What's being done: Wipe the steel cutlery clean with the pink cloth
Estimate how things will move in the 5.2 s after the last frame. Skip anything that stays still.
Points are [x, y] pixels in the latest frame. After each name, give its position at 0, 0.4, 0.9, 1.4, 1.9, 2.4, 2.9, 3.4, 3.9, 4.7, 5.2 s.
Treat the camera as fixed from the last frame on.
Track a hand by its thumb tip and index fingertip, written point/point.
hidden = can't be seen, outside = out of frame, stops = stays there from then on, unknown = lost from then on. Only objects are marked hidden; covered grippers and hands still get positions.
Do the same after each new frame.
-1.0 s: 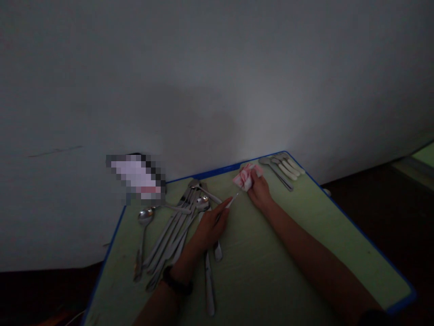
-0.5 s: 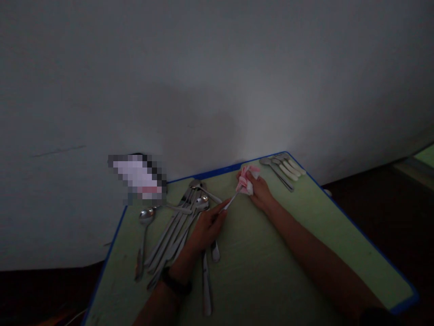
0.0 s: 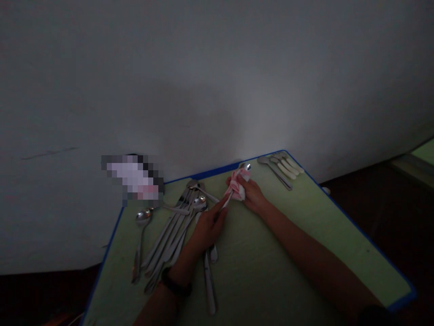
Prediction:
pink and white cloth: [237, 185] [248, 177] [246, 179] [242, 183] [236, 188] [234, 190] [235, 192] [236, 193] [231, 196] [225, 217] [239, 201]
long steel spoon: [232, 194] [237, 197] [237, 198] [236, 197] [234, 197] [232, 204] [233, 206] [235, 206] [233, 212] [216, 206] [216, 197]
left hand: [226, 211]/[226, 197] [227, 217]/[230, 205] [226, 217]/[229, 205] [229, 216]/[230, 203] [230, 215]/[231, 201] [230, 217]/[231, 215] [224, 209]/[224, 204] [215, 233]/[217, 225] [214, 198]/[219, 193] [210, 198]/[205, 215] [172, 193]/[179, 188]
right hand: [239, 176]/[235, 177] [251, 168]/[249, 168] [249, 169]/[245, 170] [245, 173]/[240, 177] [238, 177]/[233, 179] [232, 180]/[228, 184] [233, 183]/[229, 185] [235, 185]/[230, 186] [227, 191]/[225, 196] [209, 219]/[214, 219] [229, 207]/[229, 211]

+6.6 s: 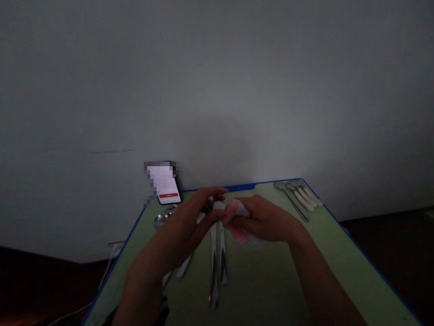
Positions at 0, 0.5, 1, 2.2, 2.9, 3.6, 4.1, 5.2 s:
pink and white cloth: [238, 223] [260, 225] [252, 229] [256, 223] [255, 224] [252, 227] [252, 228] [253, 222]
long steel spoon: [241, 219] [239, 216] [232, 224] [237, 220] [235, 221] [233, 224] [234, 225] [243, 219]
left hand: [221, 211]/[224, 193] [216, 223]/[216, 208] [222, 227]/[220, 236] [220, 222]/[222, 222] [222, 223]/[225, 225] [223, 225]/[220, 232] [226, 225]/[221, 230] [224, 223]/[226, 219]
right hand: [229, 223]/[228, 226] [254, 228]/[250, 229] [247, 233]/[244, 233] [252, 229]/[252, 227] [252, 229]/[253, 229] [249, 233]/[250, 231] [248, 235]/[248, 232] [252, 228]/[246, 230]

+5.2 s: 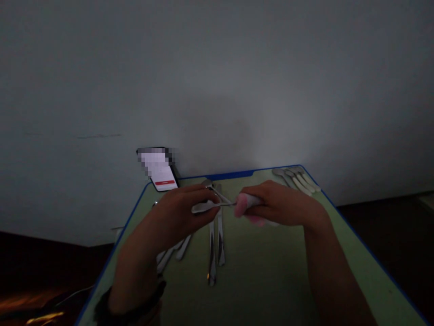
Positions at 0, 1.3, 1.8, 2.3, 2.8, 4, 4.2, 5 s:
pink and white cloth: [249, 208] [246, 213] [249, 208] [247, 215] [252, 212] [268, 215] [269, 217] [254, 220]
long steel spoon: [238, 205] [237, 206] [235, 204] [235, 205] [237, 203] [239, 199] [237, 202] [247, 213]
left hand: [218, 209]/[221, 205] [219, 207]/[220, 205] [219, 209]/[220, 206] [222, 208]/[223, 205] [222, 207]/[222, 205] [203, 209]/[205, 182] [197, 214]/[197, 186] [221, 208]/[226, 205]
right hand: [247, 214]/[242, 216] [241, 208]/[233, 202] [242, 192]/[237, 184] [237, 218]/[237, 214] [243, 213]/[244, 213] [254, 212]/[258, 216] [255, 214]/[257, 219] [242, 217]/[242, 221]

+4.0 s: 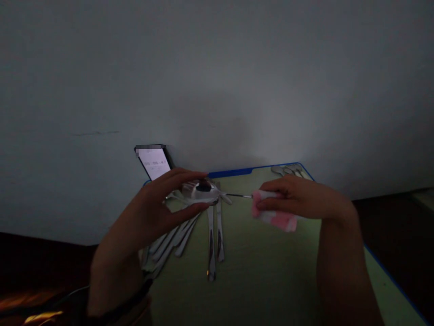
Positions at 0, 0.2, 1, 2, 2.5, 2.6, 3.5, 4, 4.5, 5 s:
pink and white cloth: [273, 211] [273, 213] [258, 216] [261, 219] [258, 217] [263, 214] [248, 220] [255, 211] [251, 204] [251, 204]
long steel spoon: [243, 196] [240, 198] [251, 209] [252, 211] [251, 209] [240, 203] [238, 205] [204, 185] [204, 176] [219, 178]
left hand: [206, 206]/[207, 178] [200, 211]/[200, 183] [225, 205]/[229, 202] [233, 207]/[230, 205] [225, 210]/[224, 201] unknown
right hand: [259, 208]/[262, 212] [260, 210]/[261, 215] [247, 213]/[246, 217] [249, 219]/[241, 220] [249, 215]/[242, 217] [252, 215]/[246, 216] [237, 216]/[238, 216] [244, 204]/[243, 209] [240, 196]/[239, 201] [239, 199]/[239, 204]

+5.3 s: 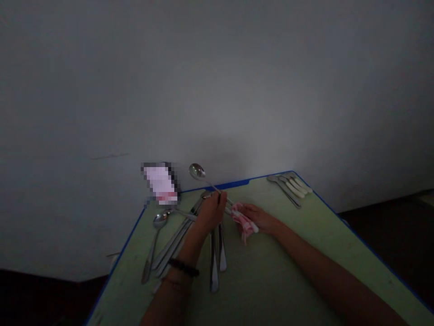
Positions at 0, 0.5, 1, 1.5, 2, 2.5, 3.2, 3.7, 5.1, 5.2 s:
pink and white cloth: [244, 223] [250, 195] [251, 197] [251, 194] [250, 199] [247, 200] [252, 193] [247, 197] [251, 196] [252, 196]
long steel spoon: [219, 192] [221, 208] [235, 218] [234, 217] [238, 222] [239, 225] [239, 218] [236, 218] [238, 221] [240, 221]
left hand: [225, 193]/[225, 204] [224, 205]/[227, 219] [236, 222]/[236, 233] [235, 221]/[235, 233] [240, 225]/[237, 238] [241, 227]/[239, 237] [240, 223]/[241, 233] [238, 222]/[238, 230] [241, 225]/[239, 232] [241, 225]/[239, 235]
right hand: [238, 207]/[233, 214] [261, 186]/[254, 186] [260, 187]/[248, 185] [254, 191]/[249, 190] [257, 191]/[248, 186] [247, 198]/[241, 198] [260, 186]/[246, 190] [258, 187]/[244, 188] unknown

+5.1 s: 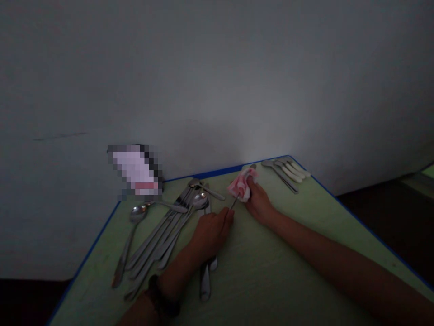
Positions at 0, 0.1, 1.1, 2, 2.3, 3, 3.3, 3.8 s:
pink and white cloth: [244, 181] [245, 181] [239, 184] [235, 187] [234, 188] [234, 189] [241, 182] [234, 189]
left hand: [232, 214]/[231, 222] [232, 214]/[231, 225] [235, 216]/[231, 227] [235, 215]/[227, 234] stops

